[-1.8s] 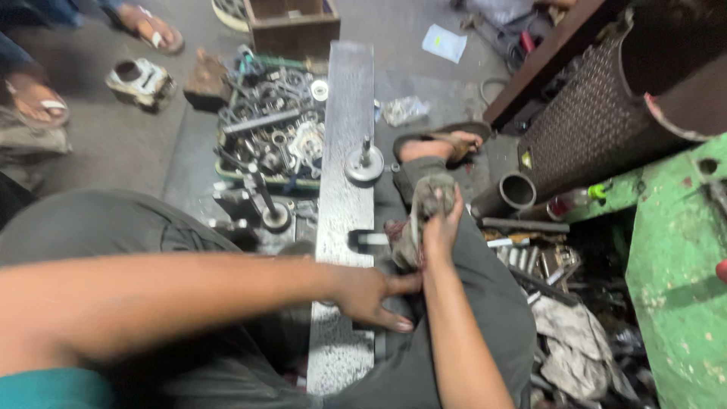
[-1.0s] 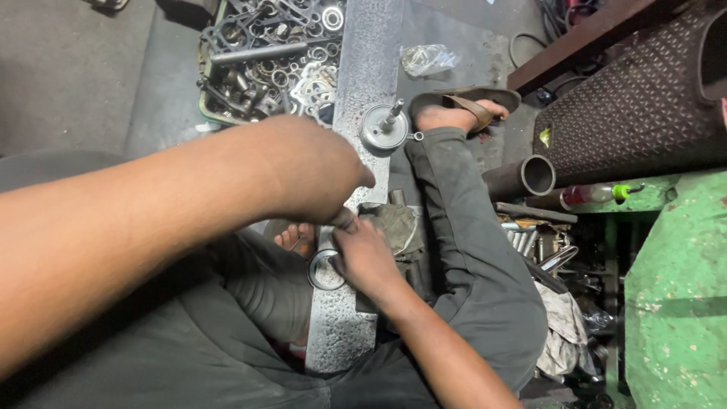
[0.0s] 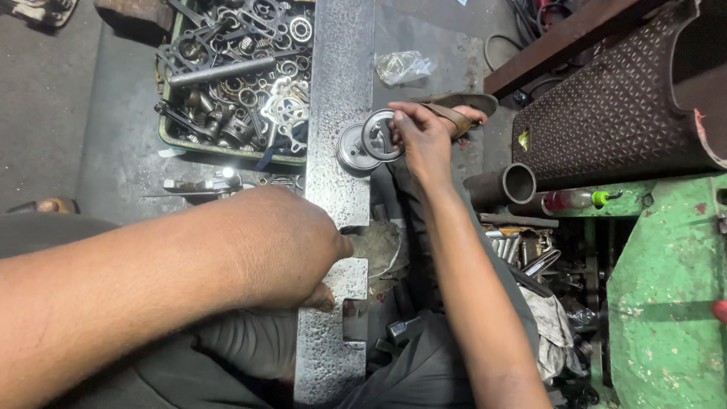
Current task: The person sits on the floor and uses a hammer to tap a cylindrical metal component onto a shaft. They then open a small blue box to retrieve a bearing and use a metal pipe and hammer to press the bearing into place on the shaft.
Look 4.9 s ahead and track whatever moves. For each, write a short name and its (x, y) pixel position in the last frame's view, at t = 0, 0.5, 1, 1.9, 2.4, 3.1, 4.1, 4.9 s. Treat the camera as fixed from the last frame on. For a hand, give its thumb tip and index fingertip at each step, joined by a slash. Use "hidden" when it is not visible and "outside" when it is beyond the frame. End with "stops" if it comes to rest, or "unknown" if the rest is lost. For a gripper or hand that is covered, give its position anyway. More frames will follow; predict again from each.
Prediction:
thin metal ring: (384, 135) (371, 147) (374, 155) (370, 155) (373, 153) (375, 156) (367, 155) (367, 155)
left hand: (319, 313)/(336, 261) (325, 277)/(340, 231) (344, 169)/(358, 139) (348, 157)/(354, 123) (346, 152)/(353, 124) (349, 157)/(351, 132) stops
right hand: (396, 112)/(390, 104) (382, 155)/(391, 132) (378, 182)/(382, 133) (375, 156)/(377, 129) (380, 156)/(382, 131) (379, 154)/(383, 134) (374, 150)/(377, 135) (373, 161)/(378, 132)

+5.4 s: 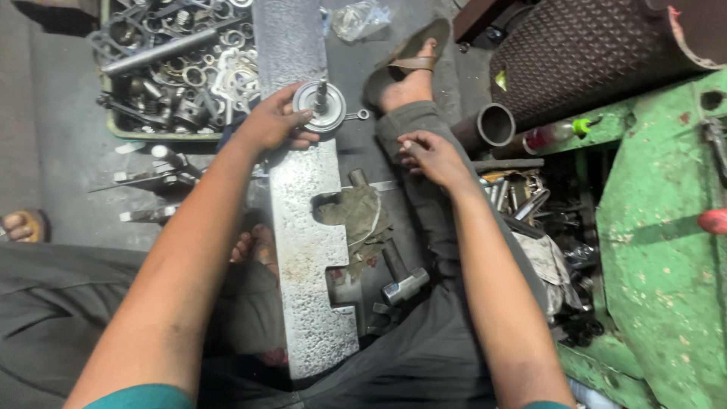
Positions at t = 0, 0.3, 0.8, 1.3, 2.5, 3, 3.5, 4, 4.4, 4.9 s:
thin metal ring: (319, 106) (317, 108) (321, 110) (320, 107) (322, 106) (321, 100) (316, 102) (314, 106) (354, 119) (334, 210)
crankshaft with connecting rod: (320, 108) (317, 109) (321, 111) (320, 109) (322, 108) (321, 101) (316, 104) (314, 109) (355, 122) (334, 211)
steel hammer with dark handle: (523, 228) (519, 211) (513, 183) (352, 128) (355, 104) (364, 84) (389, 122) (359, 125) (391, 122) (372, 198)
left hand: (311, 115)/(307, 86) (309, 115)/(307, 84) (314, 118)/(311, 88) (313, 117)/(309, 87) (314, 114)/(312, 84) (315, 111)/(314, 82) (297, 92)/(296, 85) (298, 92)/(300, 84) (338, 111)/(345, 103) (317, 201)/(317, 189)
right hand: (408, 142)/(403, 138) (506, 156)/(498, 147) (499, 187)/(509, 186) (356, 136)/(364, 123) (360, 109)/(368, 96) (367, 98)/(374, 91) (390, 123)/(383, 129) (353, 113)/(353, 112) (382, 117)/(383, 113) (356, 186)/(357, 186)

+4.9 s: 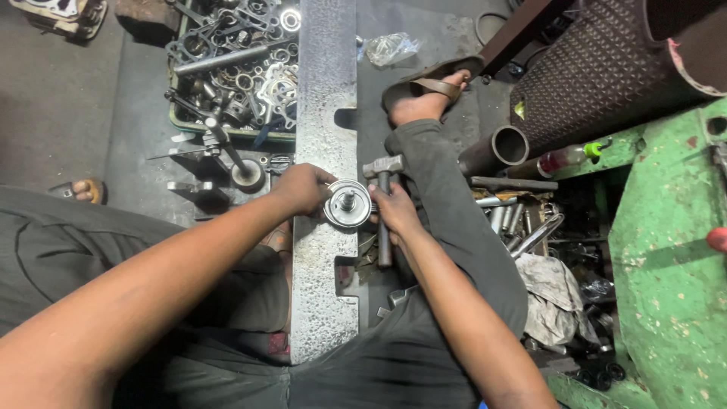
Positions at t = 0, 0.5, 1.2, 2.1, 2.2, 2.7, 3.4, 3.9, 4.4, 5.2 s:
crankshaft with connecting rod: (348, 206) (345, 198) (343, 199) (344, 197) (344, 198) (348, 192) stops
steel hammer with dark handle: (384, 195) (395, 188) (381, 200) (383, 196) (382, 196) (409, 179) (378, 183) (381, 183) (378, 184) (377, 232)
left hand: (332, 194)/(334, 183) (330, 209)/(315, 201) (329, 199)/(338, 174) (332, 208)/(344, 172) (334, 209)/(344, 170) (337, 207)/(346, 172) stops
right hand: (371, 184)/(372, 186) (381, 183)/(389, 180) (350, 189)/(362, 190) (356, 192)/(367, 190) (356, 192)/(368, 190) (392, 182)/(400, 183) (353, 185)/(371, 182) (357, 185)/(372, 186) (354, 187)/(370, 186) (372, 236)/(372, 224)

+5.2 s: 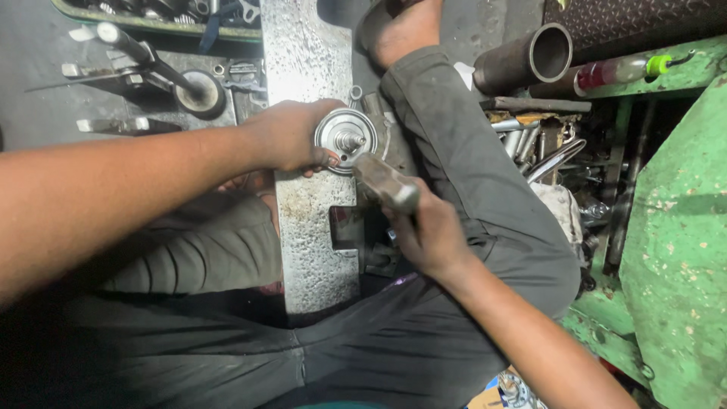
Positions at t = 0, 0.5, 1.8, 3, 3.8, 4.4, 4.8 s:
steel hammer with dark handle: (398, 204) (390, 198) (419, 147) (385, 121) (393, 125) (416, 113) (402, 121)
left hand: (335, 166)/(346, 119) (337, 163)/(346, 118) (334, 161)/(348, 115) (330, 176)/(331, 121) (327, 160)/(328, 135) (322, 131)/(333, 113) (321, 130)/(330, 111)
right hand: (392, 210)/(391, 193) (380, 195)/(388, 175) (399, 151)/(411, 131) (375, 123)/(372, 93) (375, 119)/(368, 114) (399, 121)/(408, 113) (389, 132)/(400, 107)

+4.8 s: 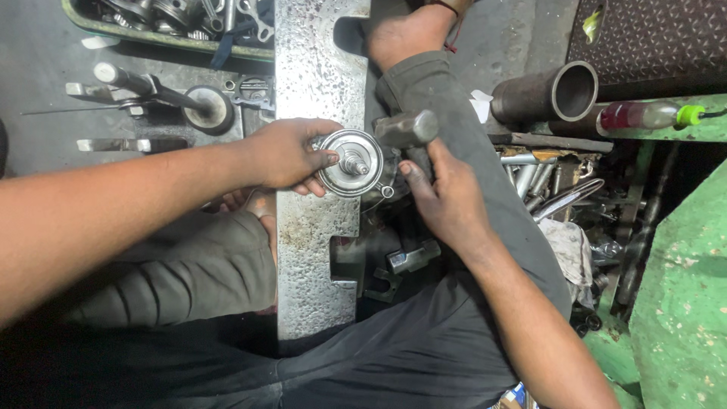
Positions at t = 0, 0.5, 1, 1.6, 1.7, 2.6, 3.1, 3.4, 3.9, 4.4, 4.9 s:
thin metal ring: (350, 162) (348, 160) (349, 163) (354, 157) (355, 158) (348, 163) (349, 168) (352, 168) (347, 179) stops
crankshaft with connecting rod: (351, 164) (349, 161) (350, 164) (355, 158) (356, 159) (349, 164) (350, 170) (353, 169) (348, 180) stops
steel hammer with dark handle: (420, 157) (423, 175) (428, 198) (398, 201) (402, 198) (403, 185) (411, 173) (401, 159) (398, 159) (410, 163) (400, 160)
left hand: (336, 158)/(346, 137) (335, 157)/(346, 134) (336, 157)/(344, 133) (342, 155)/(352, 135) (344, 157)/(352, 134) (332, 158)/(349, 141) (332, 159)/(350, 142) (333, 162)/(352, 145) (334, 167)/(350, 149) (330, 167)/(351, 150) (332, 168)/(351, 155)
right hand: (405, 167)/(419, 142) (408, 183)/(421, 161) (407, 200)/(420, 177) (397, 205)/(402, 185) (395, 204)/(411, 186) (393, 193)/(409, 172) (397, 183)/(413, 165) (394, 177)/(408, 147) (384, 173)/(389, 130) (384, 157)/(391, 150) (395, 173)/(408, 143)

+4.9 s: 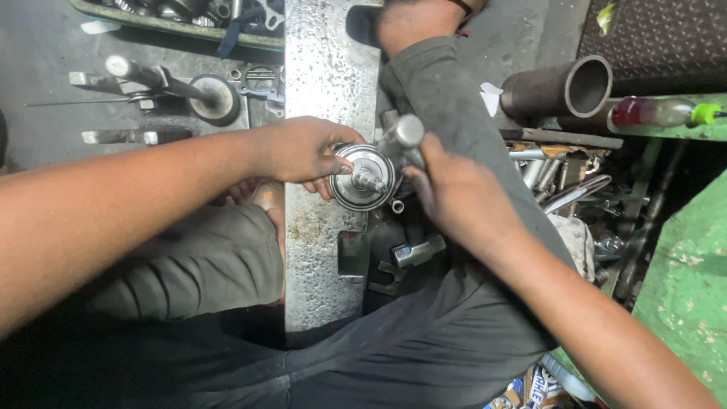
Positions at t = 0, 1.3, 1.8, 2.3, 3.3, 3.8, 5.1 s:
steel hammer with dark handle: (415, 159) (412, 165) (430, 178) (438, 163) (393, 158) (409, 207) (409, 178)
left hand: (344, 166)/(362, 152) (339, 167)/(359, 149) (339, 168)/(359, 156) (343, 168)/(361, 155) (342, 169)/(363, 152) (354, 159)/(368, 145) (345, 197)/(329, 157)
right hand: (409, 172)/(423, 142) (406, 181)/(422, 166) (413, 188)/(420, 161) (413, 173)/(425, 147) (390, 168)/(401, 147) (401, 182)/(398, 181) (389, 174)/(393, 169)

